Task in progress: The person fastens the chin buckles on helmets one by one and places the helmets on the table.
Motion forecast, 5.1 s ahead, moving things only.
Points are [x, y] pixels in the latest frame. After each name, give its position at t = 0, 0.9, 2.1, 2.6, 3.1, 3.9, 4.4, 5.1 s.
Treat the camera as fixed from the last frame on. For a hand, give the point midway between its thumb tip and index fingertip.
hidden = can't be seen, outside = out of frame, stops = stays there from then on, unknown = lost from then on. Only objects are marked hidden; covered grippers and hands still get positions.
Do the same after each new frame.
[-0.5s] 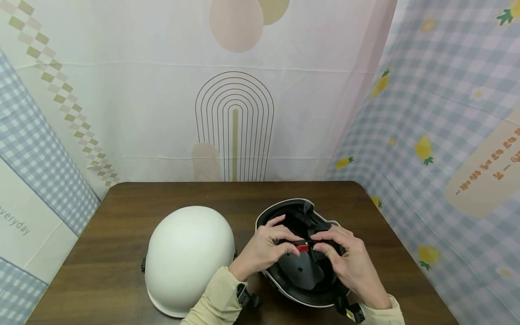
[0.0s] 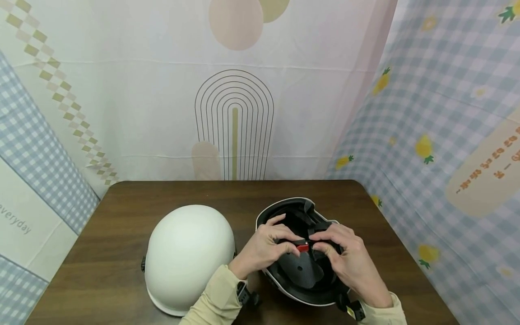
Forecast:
white helmet with black lining: [302, 252] [300, 251] [305, 250] [305, 249] [303, 248] [292, 250] stops
left hand: [303, 248] [304, 248] [265, 219] [266, 219] [265, 219] [266, 219] [267, 219] [272, 217]
right hand: [313, 243] [308, 238] [275, 280] [277, 274] [277, 269] [286, 257] [293, 252] [312, 231]

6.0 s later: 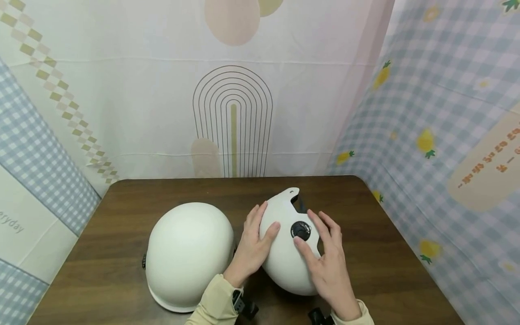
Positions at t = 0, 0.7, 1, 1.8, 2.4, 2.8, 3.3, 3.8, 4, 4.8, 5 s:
white helmet with black lining: [292, 244] [297, 243] [297, 243] [305, 239] [311, 239] [308, 239] [305, 240] stops
left hand: [274, 212] [282, 212] [282, 211] [289, 211] [289, 213] unknown
right hand: [304, 225] [319, 215] [319, 214] [330, 208] [338, 208] [337, 209] [337, 210] [329, 214] [328, 215] [319, 219] [320, 220]

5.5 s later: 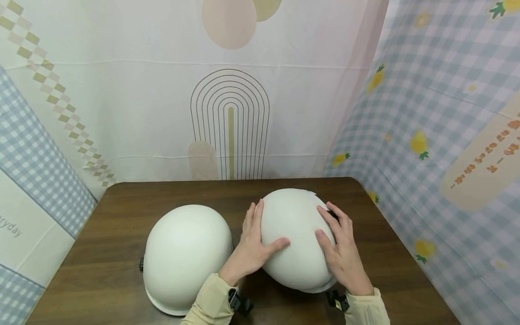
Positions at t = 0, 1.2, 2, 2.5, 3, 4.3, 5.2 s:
white helmet with black lining: [297, 241] [297, 240] [293, 240] [291, 243] [291, 244] [295, 250] [295, 251]
right hand: [319, 219] [314, 223] [313, 219] [310, 220] [312, 220] [320, 227] [322, 231]

